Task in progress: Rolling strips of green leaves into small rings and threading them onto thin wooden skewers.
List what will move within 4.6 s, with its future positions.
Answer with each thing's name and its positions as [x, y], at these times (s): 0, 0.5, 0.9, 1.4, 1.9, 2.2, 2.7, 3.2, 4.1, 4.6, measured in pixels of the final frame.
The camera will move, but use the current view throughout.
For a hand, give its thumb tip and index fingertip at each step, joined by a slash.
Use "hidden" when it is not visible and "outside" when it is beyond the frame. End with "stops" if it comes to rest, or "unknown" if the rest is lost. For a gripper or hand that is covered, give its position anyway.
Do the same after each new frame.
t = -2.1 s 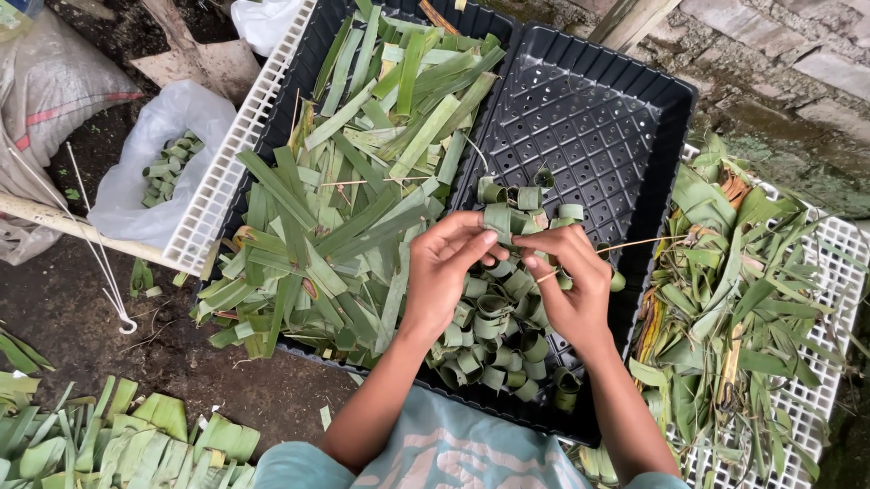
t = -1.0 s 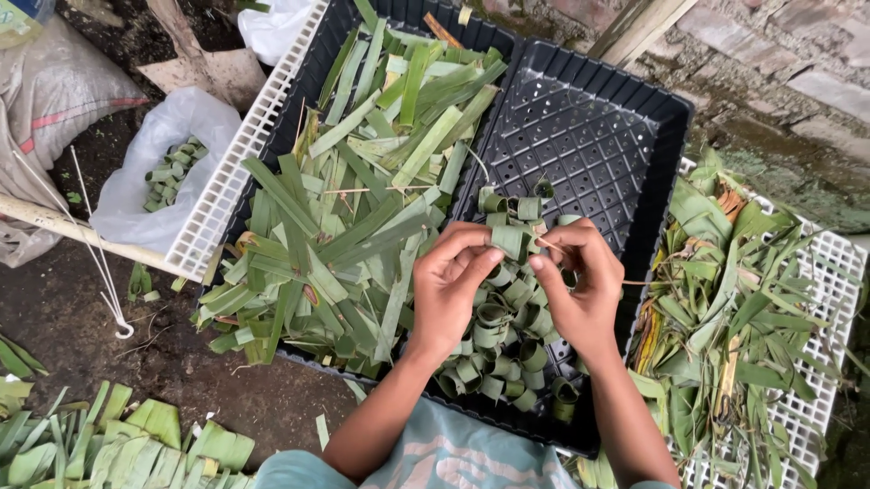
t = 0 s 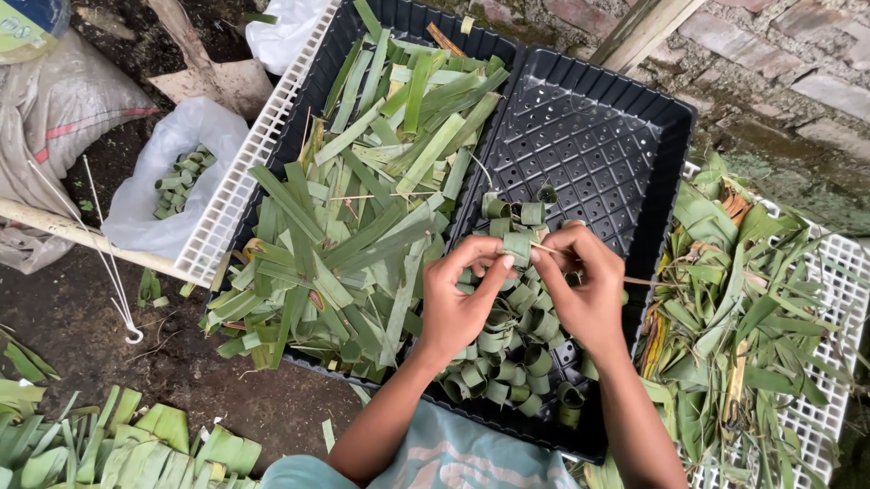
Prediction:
thin wooden skewer: [618, 277] [627, 301] [618, 302] [604, 306] [609, 307] [596, 327] [603, 316] [651, 320] [612, 355] hidden
pale green leaf ring: [517, 249] [515, 244] [516, 246] [509, 254] [512, 270] [503, 275] [501, 270] [517, 265] [512, 258] [512, 248]
left hand: [510, 259]/[513, 258] [504, 254]/[511, 249] [508, 260]/[515, 257] [499, 265]/[510, 263] [500, 267]/[509, 270] [491, 269]/[506, 272] [492, 277]/[499, 275] [507, 274]/[517, 282] [502, 264]/[508, 266] [503, 260]/[504, 261]
right hand: [530, 249]/[538, 257] [537, 268]/[523, 271] [535, 271]/[520, 277] [520, 272]/[516, 292] [531, 279]/[518, 293] [515, 285]/[505, 298] [510, 279]/[508, 295] [552, 280]/[548, 289] [507, 322]/[516, 300] [514, 327]/[519, 328]

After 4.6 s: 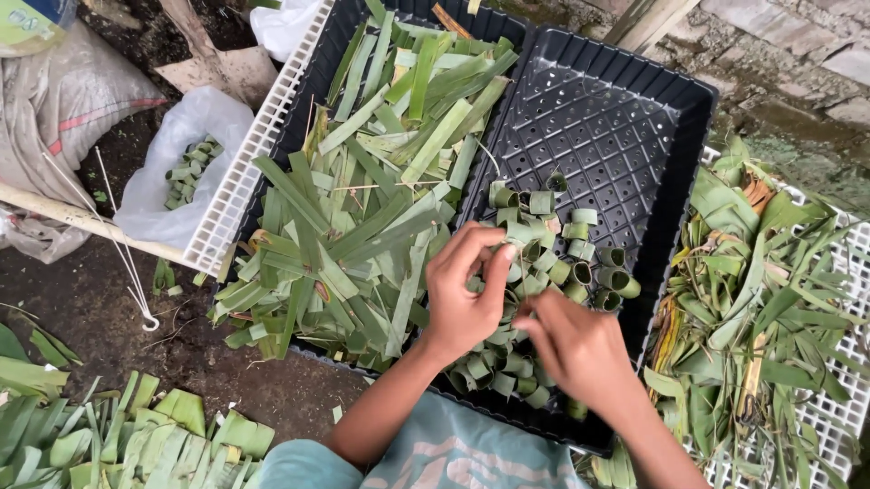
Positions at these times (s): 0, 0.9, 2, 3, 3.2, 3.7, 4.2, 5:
thin wooden skewer: hidden hidden hidden [607, 280] [643, 271] [580, 217] [584, 188] hidden
pale green leaf ring: [519, 236] [512, 239] [520, 253] [511, 266] hidden hidden hidden hidden
left hand: [510, 249]/[511, 251] [503, 252]/[517, 258] [514, 271]/[520, 265] [500, 269]/[505, 273] [499, 279]/[500, 277] [416, 215]/[421, 212] [425, 167]/[418, 154] [477, 213]/[500, 191]
right hand: [522, 318]/[527, 318] [506, 316]/[503, 330] [544, 268]/[536, 260] [543, 267]/[546, 266] [647, 280]/[622, 244] [505, 217]/[492, 222] [470, 181]/[464, 186] [523, 151]/[523, 112]

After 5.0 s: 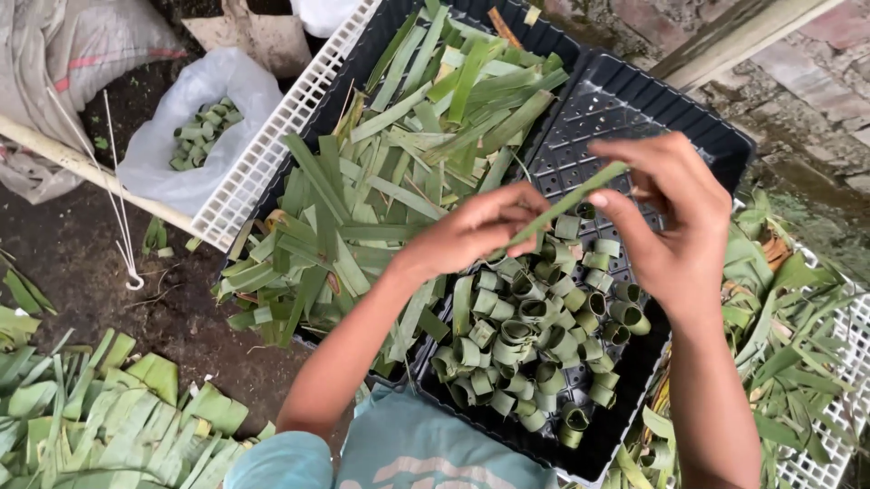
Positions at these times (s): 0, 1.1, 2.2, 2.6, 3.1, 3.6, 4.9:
thin wooden skewer: hidden hidden [651, 255] [653, 140] [625, 75] [649, 142] hidden
green leaf strip: [567, 202] [618, 281] [451, 210] hidden hidden hidden hidden
gray-green leaf strip: hidden hidden hidden hidden [498, 121] [527, 141] [586, 298]
left hand: [516, 238]/[546, 221] [595, 305]/[601, 302] [439, 230]/[443, 227] [399, 181]/[401, 163] [482, 118]/[482, 104] [516, 151]/[521, 143] [589, 283]/[607, 276]
right hand: [589, 190]/[597, 150] [608, 286]/[622, 257] [533, 250]/[534, 232] [531, 128]/[533, 105] [510, 100]/[518, 103] [536, 189]/[521, 175] [622, 290]/[615, 274]

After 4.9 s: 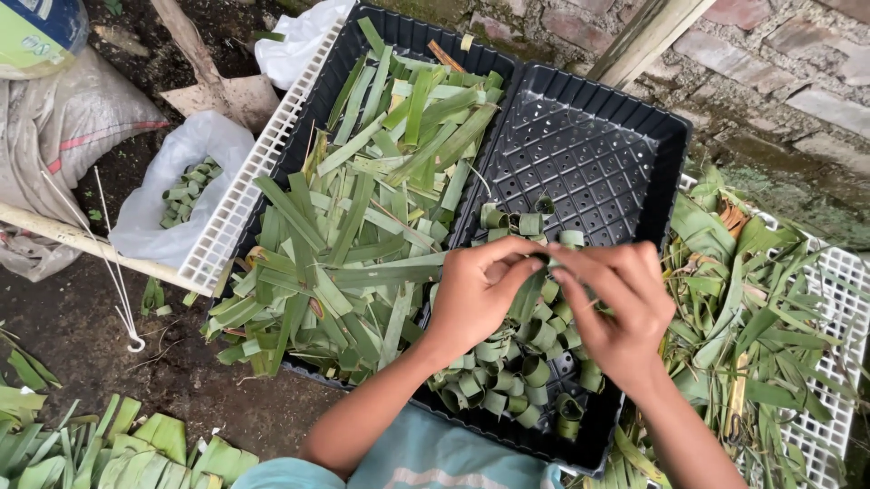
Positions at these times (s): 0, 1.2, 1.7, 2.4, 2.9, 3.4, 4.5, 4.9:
thin wooden skewer: hidden hidden hidden [631, 327] [629, 332] [615, 329] [598, 348] [607, 329]
gray-green leaf strip: [533, 278] [542, 258] [522, 249] [517, 250] [518, 256] [523, 258] [499, 287] [511, 276]
left hand: [534, 266]/[548, 256] [511, 262]/[528, 232] [517, 269]/[520, 262] [510, 269]/[505, 260] [510, 270]/[508, 264] [503, 271]/[522, 276] [491, 283]/[501, 289] [498, 284]/[514, 282]
right hand: [562, 266]/[553, 252] [532, 271]/[549, 283] [573, 298]/[602, 250] [540, 281]/[527, 279] [538, 281]/[527, 290] [531, 279]/[519, 296] [516, 297]/[508, 312] [517, 285]/[510, 300]

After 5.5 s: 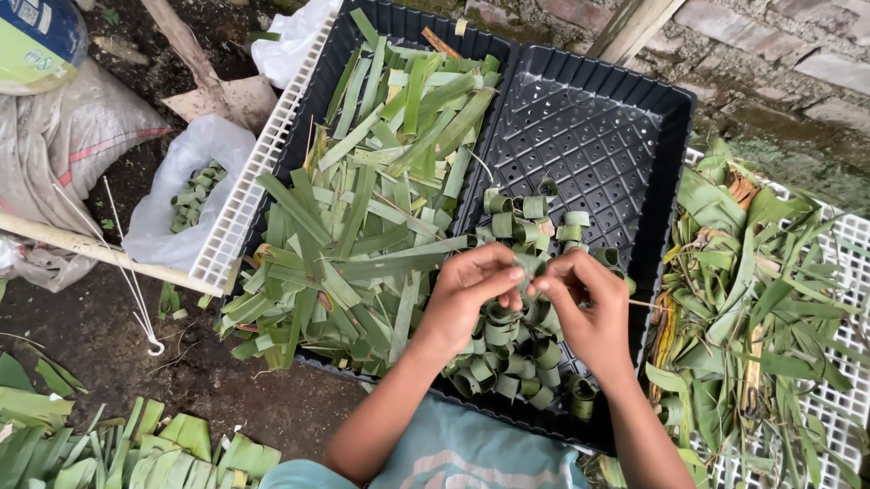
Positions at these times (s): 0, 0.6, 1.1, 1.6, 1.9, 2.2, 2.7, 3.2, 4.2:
thin wooden skewer: [632, 303] [655, 296] [682, 331] [613, 312] [635, 296] [658, 279] [657, 291] [655, 303] [599, 289]
gray-green leaf strip: [527, 272] [529, 280] [516, 233] [517, 219] [537, 217] [542, 234] [553, 240] [541, 258] hidden
left hand: [523, 277]/[527, 276] [520, 291]/[515, 300] [499, 249]/[513, 252] [503, 221]/[505, 234] [520, 233]/[528, 243] [532, 242]/[540, 248] [537, 252]/[547, 263] [512, 246]/[517, 239] [474, 267]/[480, 269]
right hand: [529, 276]/[539, 282] [563, 274]/[563, 286] [557, 280]/[559, 291] [521, 262]/[526, 283] [603, 235]/[578, 262] [587, 244]/[565, 261] [591, 243]/[588, 251] [579, 256]/[562, 261] [509, 269]/[491, 276]

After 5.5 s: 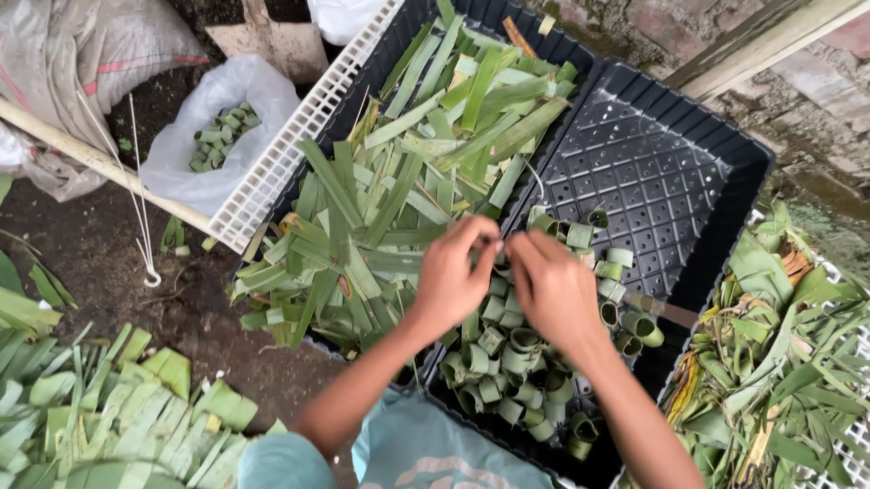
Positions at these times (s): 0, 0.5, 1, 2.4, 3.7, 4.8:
thin wooden skewer: [628, 299] [619, 196] [625, 207] hidden [730, 344] [720, 398]
bright green leaf strip: hidden [506, 129] [506, 136] [601, 334] [634, 314] [622, 287]
left hand: [495, 244]/[501, 243] [469, 169]/[462, 153] [468, 171]/[461, 154] [608, 319]/[626, 311] [603, 304]/[642, 289] [610, 300]/[616, 293]
right hand: [514, 252]/[509, 260] [493, 167]/[503, 160] [514, 174]/[515, 176] [656, 329]/[625, 311] [614, 315]/[625, 330] [631, 314]/[615, 312]

